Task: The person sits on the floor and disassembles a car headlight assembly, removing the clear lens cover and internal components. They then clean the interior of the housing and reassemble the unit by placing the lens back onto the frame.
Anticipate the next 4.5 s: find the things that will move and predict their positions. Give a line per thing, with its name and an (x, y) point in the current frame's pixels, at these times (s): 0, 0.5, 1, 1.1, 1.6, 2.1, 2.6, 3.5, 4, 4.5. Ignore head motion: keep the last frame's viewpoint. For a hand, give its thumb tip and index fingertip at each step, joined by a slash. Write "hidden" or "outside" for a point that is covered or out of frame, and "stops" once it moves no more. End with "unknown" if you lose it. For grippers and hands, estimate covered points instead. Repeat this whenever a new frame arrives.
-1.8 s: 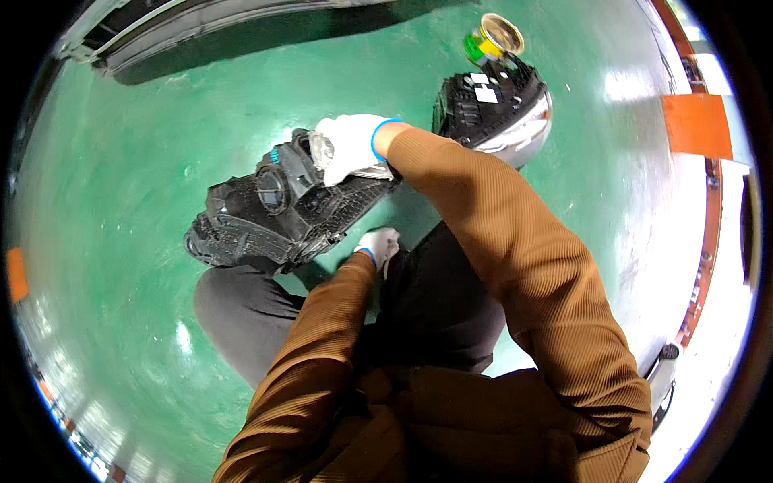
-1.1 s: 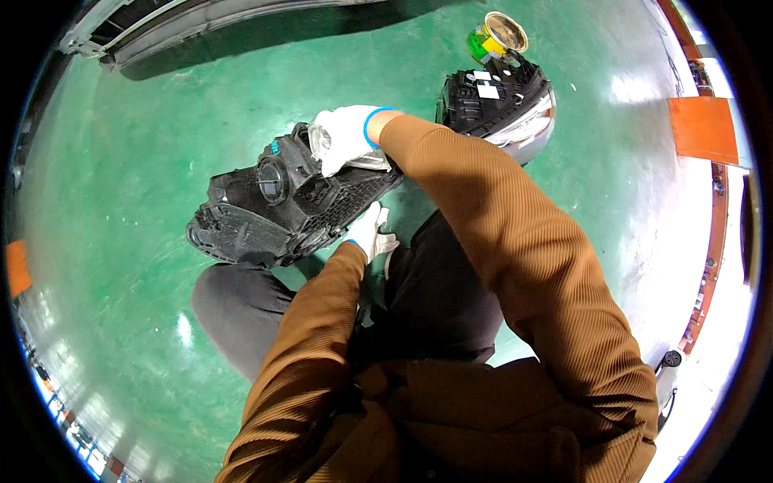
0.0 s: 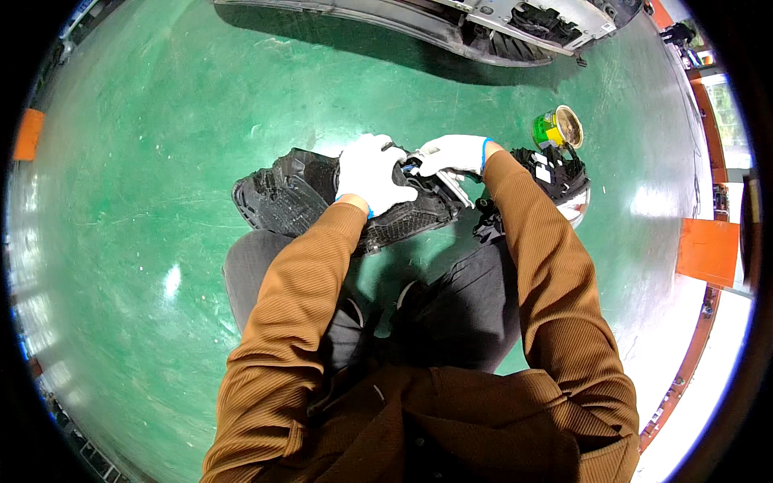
dusty black headlight assembly: (332, 203) (335, 198) (336, 201) (335, 200) (337, 199) (335, 195) (364, 208) (365, 217) stops
silver-framed black control module: (441, 180) (440, 182) (441, 183) (441, 182) (439, 183) (434, 181) (433, 181) (427, 192) stops
left hand: (410, 194)/(399, 158) (411, 194)/(400, 166) (413, 191)/(402, 171) (411, 188)/(401, 171) (409, 169)/(400, 168) (404, 165)/(391, 162) (396, 171)/(390, 164) (397, 178)/(394, 176) stops
right hand: (418, 172)/(416, 168) (420, 160)/(421, 172) (416, 155)/(420, 165) (415, 154)/(419, 164) (413, 152)/(422, 161) (410, 153)/(421, 159) (408, 153)/(419, 163) (403, 156)/(416, 163) (407, 160)/(416, 166) (401, 156)/(411, 164)

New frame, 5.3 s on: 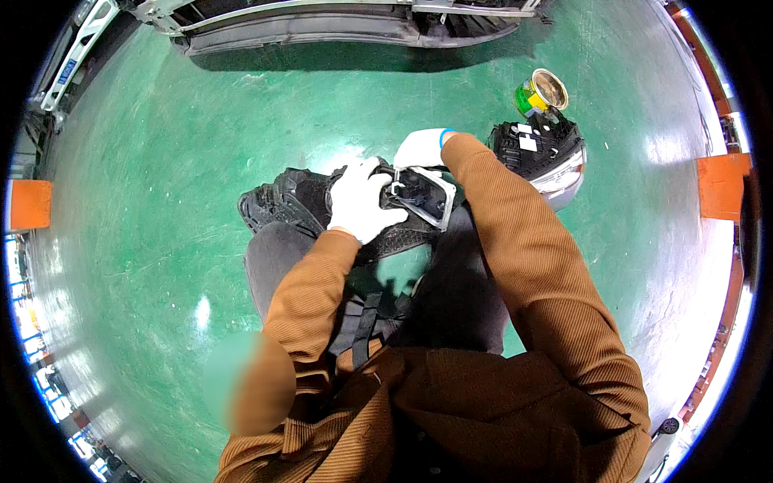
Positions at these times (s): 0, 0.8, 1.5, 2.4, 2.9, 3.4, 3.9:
left hand: (399, 214)/(385, 179) (404, 202)/(393, 186) (399, 182)/(392, 172) (401, 196)/(391, 185) (396, 196)/(390, 187) stops
right hand: (396, 163)/(402, 166) (393, 103)/(390, 87) (357, 193)/(347, 177) (362, 251)/(372, 231) (365, 250)/(377, 228) (366, 246)/(375, 214) (365, 250)/(373, 218)

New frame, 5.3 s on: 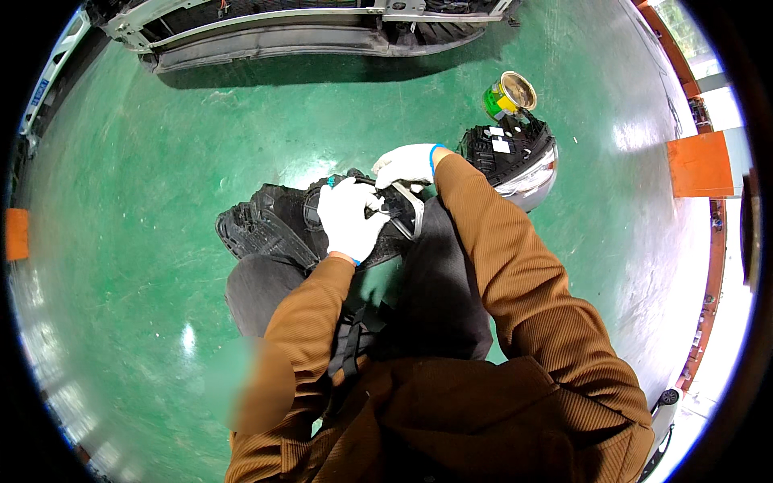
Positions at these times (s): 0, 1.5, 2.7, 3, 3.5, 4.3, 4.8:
silver-framed black control module: (402, 208) (401, 209) (404, 215) (402, 218) (408, 217) (411, 224) (417, 219)
right hand: (377, 182)/(380, 189) (375, 184)/(380, 187) (382, 191)/(381, 178) (382, 199)/(379, 183) (387, 195)/(384, 181) (385, 197)/(391, 186) (394, 197)/(391, 183)

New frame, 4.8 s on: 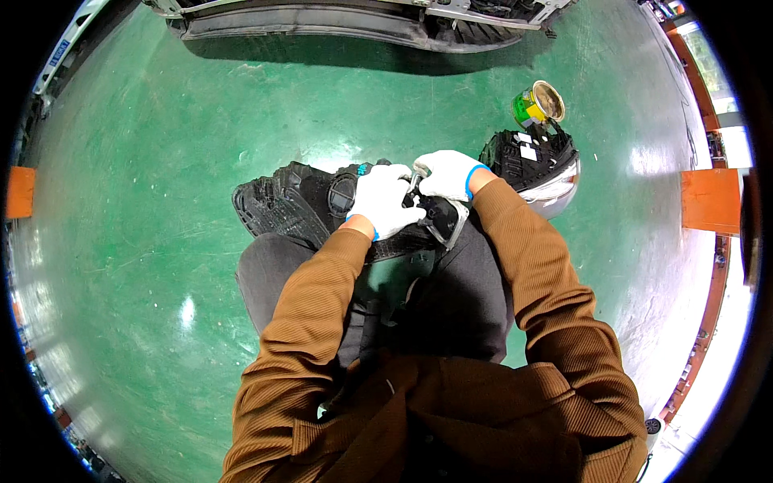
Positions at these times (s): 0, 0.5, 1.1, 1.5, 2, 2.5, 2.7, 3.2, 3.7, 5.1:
dusty black headlight assembly: (332, 206) (332, 207) (332, 207) (330, 208) (331, 206) (333, 209) (336, 210) (371, 209) (370, 222) (370, 222)
silver-framed black control module: (441, 215) (444, 216) (446, 218) (444, 215) (442, 217) (455, 218) (466, 208) (558, 247) (633, 309) (563, 245)
teal-handled screwdriver: hidden hidden hidden hidden hidden hidden hidden (549, 232) (591, 301) hidden
left hand: (421, 216)/(406, 192) (421, 215)/(403, 198) (417, 215)/(404, 196) (418, 215)/(404, 192) (423, 213)/(402, 196) (419, 209)/(402, 192) (418, 207)/(401, 182) (398, 163)/(383, 156) (401, 144)/(398, 141) (398, 229)/(389, 229)
right hand: (421, 189)/(419, 176) (421, 188)/(420, 179) (420, 188)/(420, 179) (420, 186)/(418, 175) (421, 189)/(419, 177) (445, 191)/(449, 184) (461, 183)/(463, 165) (531, 233)/(536, 205) (581, 294)/(594, 268) (541, 246)/(539, 252)

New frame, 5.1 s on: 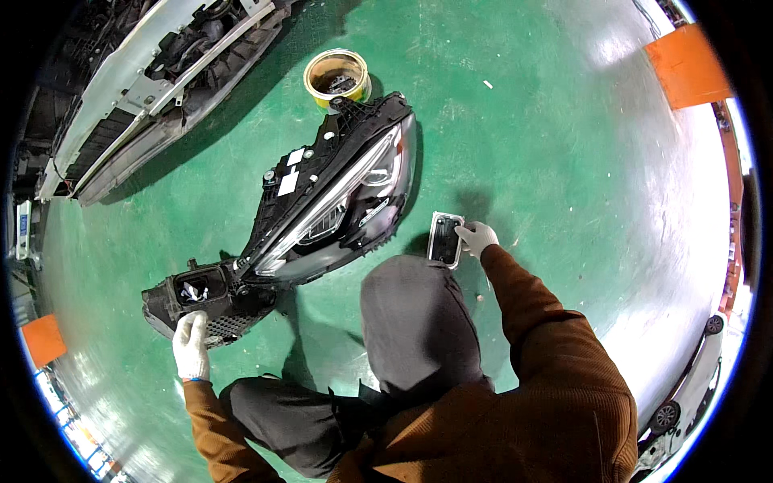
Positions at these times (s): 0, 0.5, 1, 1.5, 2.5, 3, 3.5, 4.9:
glossy black headlight assembly with clear lens: (332, 193) (332, 193) (323, 216) (314, 233) (280, 465) (258, 457) (243, 439) (232, 464)
clear protective plastic film: hidden hidden hidden hidden (182, 412) (176, 401) (229, 395) (259, 429)
left hand: (200, 317)/(203, 315) (225, 281)/(241, 283) (225, 262)/(259, 258) (212, 262)/(242, 248) (164, 343)/(177, 345) (160, 331)/(173, 325) (183, 330)/(198, 326) (166, 363)/(165, 346)
right hand: (458, 229)/(465, 233) (446, 145)/(452, 145) (392, 86)/(388, 103) (464, 78)/(452, 88) outside/(441, 469) outside/(419, 468) (479, 458)/(468, 387) (265, 382)/(262, 359)

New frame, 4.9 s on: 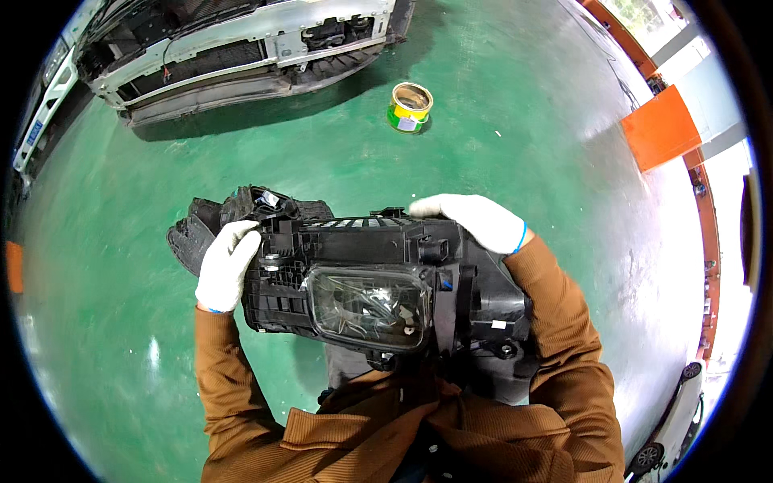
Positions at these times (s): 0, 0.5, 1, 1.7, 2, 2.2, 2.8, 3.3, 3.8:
clear protective plastic film: (366, 307) (363, 315) (359, 309) (378, 298) (381, 298) (382, 301) (383, 302) (393, 302) (397, 310)
left hand: (254, 236)/(255, 223) (363, 293)/(382, 250) (383, 273)/(387, 267) (357, 281)/(359, 273) (353, 282)/(367, 274) (355, 280)/(370, 274) (375, 300)/(375, 272) (381, 304)/(381, 297) (381, 314)/(381, 308)
right hand: (440, 207)/(416, 212) (422, 206)/(401, 220) (420, 206)/(399, 221) (427, 205)/(405, 217) (426, 204)/(404, 217) (425, 207)/(404, 218) (424, 207)/(403, 220) (429, 217)/(403, 219) (429, 215)/(405, 219)

